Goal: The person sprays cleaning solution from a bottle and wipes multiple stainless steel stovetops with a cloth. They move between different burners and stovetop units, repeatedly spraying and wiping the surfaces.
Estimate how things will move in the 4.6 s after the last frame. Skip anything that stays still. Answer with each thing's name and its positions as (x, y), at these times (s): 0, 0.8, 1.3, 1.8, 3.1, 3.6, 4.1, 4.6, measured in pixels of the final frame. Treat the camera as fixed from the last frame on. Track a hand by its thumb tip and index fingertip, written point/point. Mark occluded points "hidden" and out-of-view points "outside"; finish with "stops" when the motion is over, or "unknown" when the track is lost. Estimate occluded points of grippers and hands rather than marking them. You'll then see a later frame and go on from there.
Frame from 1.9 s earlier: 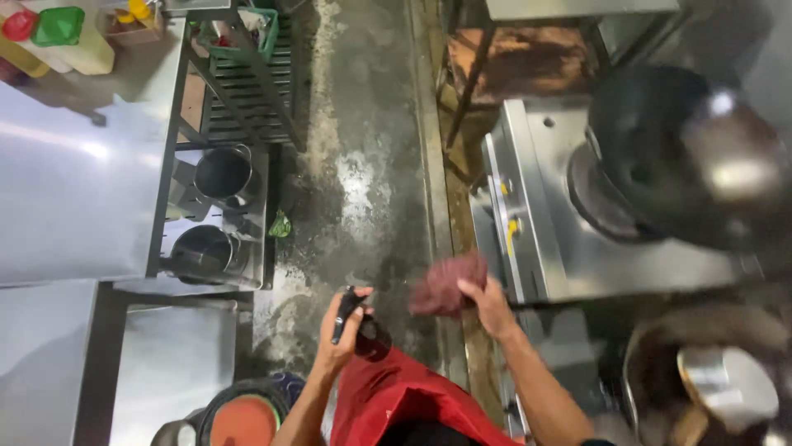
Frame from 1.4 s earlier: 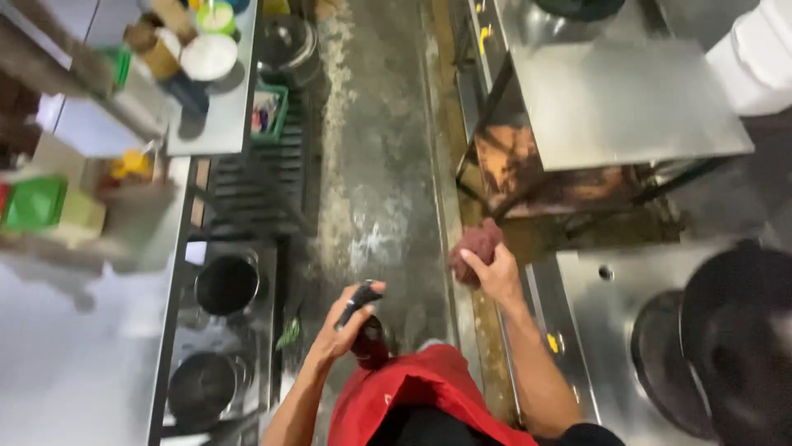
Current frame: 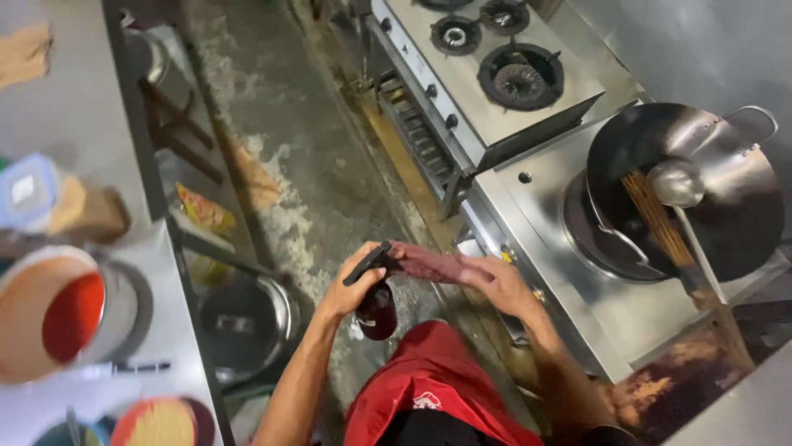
dark spray bottle: (374, 296) (389, 80) (402, 60) (400, 49) outside outside outside outside
reddish-pink cloth: (433, 265) (453, 79) (458, 71) (441, 105) (471, 76) (470, 59) (471, 59) (475, 72)
left hand: (388, 274)/(394, 259) (407, 67)/(413, 69) (421, 54)/(423, 58) (420, 50)/(417, 52) outside outside outside outside
right hand: (466, 281)/(465, 265) (468, 68)/(461, 72) (465, 71)/(472, 72) (436, 103)/(452, 114) (460, 77)/(473, 69) (459, 52)/(474, 51) (460, 49)/(471, 52) (463, 62)/(474, 69)

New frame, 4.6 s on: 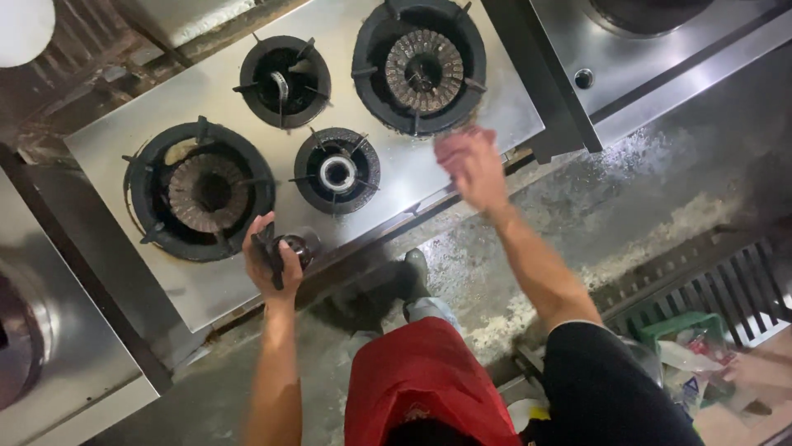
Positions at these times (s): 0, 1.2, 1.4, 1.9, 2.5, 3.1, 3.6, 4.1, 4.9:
dark spray bottle: (285, 251) (275, 256) (279, 256) (280, 257) (254, 288) (196, 373) (175, 397) (156, 426) outside
reddish-pink cloth: (463, 147) (393, 157) (395, 142) (369, 138) (395, 182) (290, 262) (256, 253) (217, 286) (110, 272)
left hand: (284, 244)/(266, 219) (284, 244)/(261, 222) (285, 244)/(262, 221) (288, 245)/(259, 223) (257, 279)/(224, 260) (196, 365)/(161, 349) (171, 390)/(135, 377) (161, 415)/(124, 405) (130, 442)/(99, 428)
right hand: (441, 167)/(441, 149) (389, 175)/(387, 160) (390, 137)/(395, 124) (359, 138)/(361, 134) (390, 202)/(396, 196) (297, 272)/(293, 265) (256, 261)/(244, 266) (219, 300)/(207, 290) (122, 283)/(108, 272)

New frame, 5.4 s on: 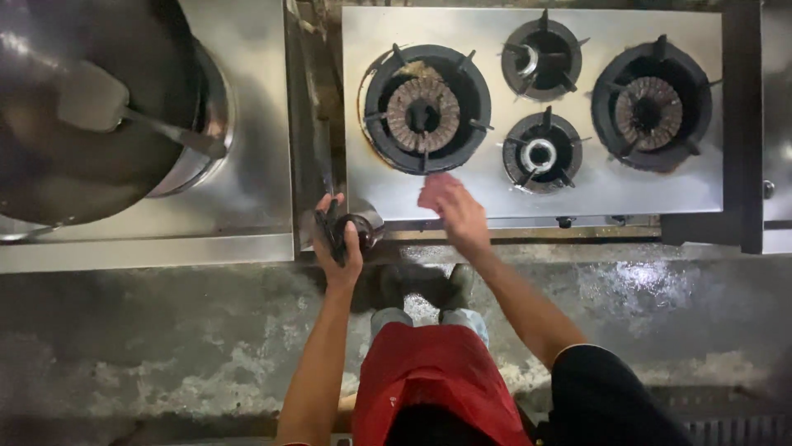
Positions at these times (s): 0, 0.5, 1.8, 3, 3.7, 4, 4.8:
dark spray bottle: (349, 230) (393, 211) (419, 187) (362, 203) (340, 228) (338, 233) (332, 252)
reddish-pink cloth: (438, 192) (480, 175) (435, 15) (390, 16) (335, 53) (338, 111) (335, 141)
left hand: (350, 225)/(332, 199) (388, 203)/(371, 180) (427, 185)/(414, 160) (367, 201)/(354, 178) (341, 227)/(327, 204) (336, 234)/(326, 211) (332, 251)/(321, 226)
right hand: (437, 205)/(431, 191) (474, 189)/(479, 177) (433, 14)/(435, 6) (385, 2)/outside (341, 62)/(336, 49) (344, 125)/(342, 114) (339, 148)/(336, 142)

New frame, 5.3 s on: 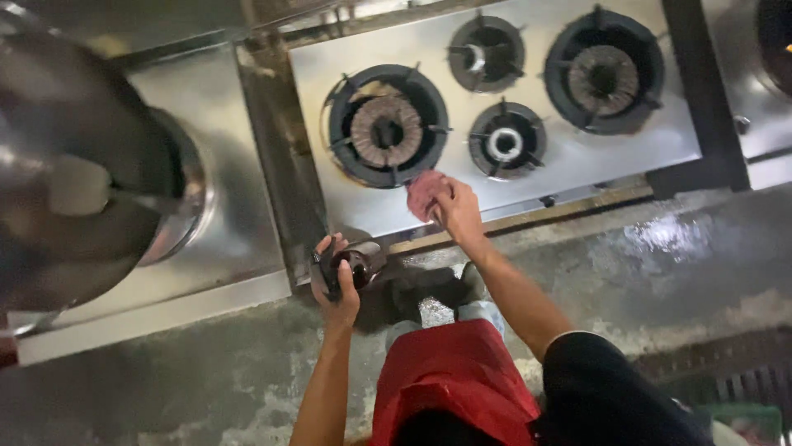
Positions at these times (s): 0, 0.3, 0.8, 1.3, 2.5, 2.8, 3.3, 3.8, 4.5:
dark spray bottle: (349, 264) (408, 236) (464, 200) (492, 191) (621, 146) (641, 134) (627, 135) (643, 131) (645, 130)
reddish-pink cloth: (427, 195) (445, 189) (554, 168) (572, 153) (687, 102) (672, 55) outside (628, 13) (549, 18)
left hand: (344, 262)/(333, 240) (403, 229)/(392, 207) (467, 190)/(448, 173) (490, 182)/(471, 165) (628, 139)/(618, 120) (650, 128)/(632, 111) (631, 132)/(620, 110) (648, 122)/(636, 103) (659, 118)/(640, 96)
right hand: (430, 201)/(431, 193) (448, 202)/(446, 194) (556, 173)/(558, 169) (578, 161)/(575, 153) (679, 116)/(693, 108) (669, 66)/(674, 59) outside (627, 24)/(631, 18) (558, 26)/(552, 26)

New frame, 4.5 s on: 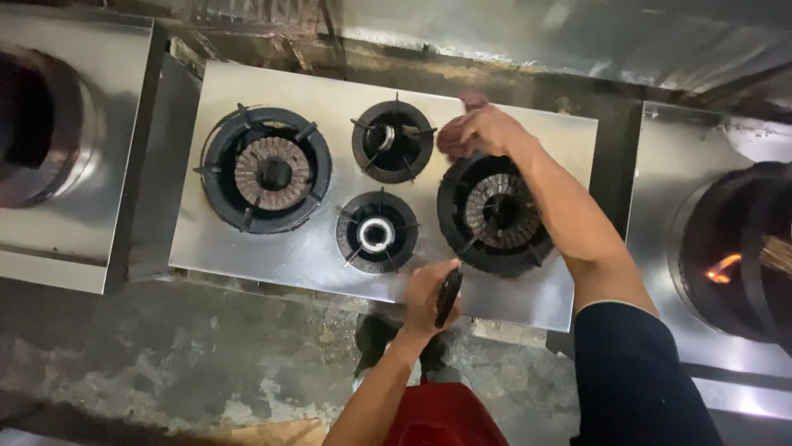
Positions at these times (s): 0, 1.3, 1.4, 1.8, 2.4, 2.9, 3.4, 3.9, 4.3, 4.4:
dark spray bottle: (444, 297) (448, 298) (449, 296) (448, 303) (378, 351) (358, 355) (338, 366) (326, 371) stops
reddish-pink cloth: (460, 130) (580, 187) (577, 209) (546, 295) (539, 110) (458, 135) (446, 139) (431, 162) (416, 184) (412, 189)
left hand: (459, 293)/(459, 259) (457, 288)/(462, 265) (456, 289)/(462, 265) (456, 298)/(457, 270) (380, 347)/(376, 320) (361, 348)/(357, 323) (341, 357)/(337, 331) (328, 363)/(328, 335) (328, 370)/(328, 337) (328, 371)/(327, 338)
right hand: (466, 141)/(463, 139) (583, 202)/(579, 192) (575, 224)/(575, 215) (546, 311)/(545, 307) (539, 116)/(530, 108) (442, 168)/(439, 165) (427, 169)/(426, 156) (424, 200)/(426, 194) (412, 211)/(421, 211) (412, 219)/(423, 219)

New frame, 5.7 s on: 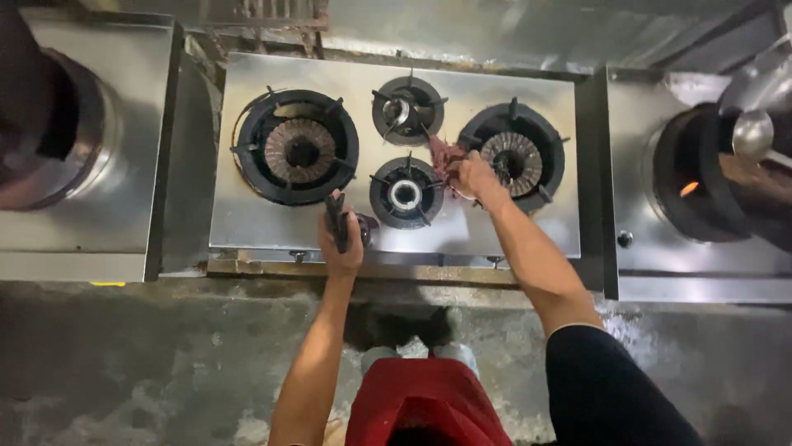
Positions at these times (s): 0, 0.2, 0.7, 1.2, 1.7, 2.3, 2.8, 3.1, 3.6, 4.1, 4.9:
dark spray bottle: (350, 225) (348, 219) (345, 227) (353, 226) (359, 228) (355, 229) (359, 230) (357, 230) (358, 232) (422, 259) (485, 256)
reddish-pink cloth: (448, 160) (446, 162) (452, 198) (439, 159) (454, 192) (484, 260) (480, 234) (491, 252) (479, 228) (472, 223) (534, 231)
left hand: (350, 217)/(339, 196) (351, 209)/(338, 190) (344, 215)/(336, 194) (355, 214)/(347, 194) (361, 215)/(354, 194) (357, 217)/(352, 196) (361, 217)/(357, 197) (358, 218)/(352, 198) (358, 221)/(354, 201) (419, 248)/(417, 222) (489, 249)/(485, 225)
right hand: (447, 183)/(455, 175) (448, 167)/(457, 154) (452, 199)/(450, 195) (436, 158)/(435, 150) (457, 191)/(452, 191) (477, 255)/(483, 255) (466, 247)/(464, 232) (490, 253)/(499, 234) (471, 238)/(474, 222) (465, 236)/(467, 215) (527, 252)/(528, 234)

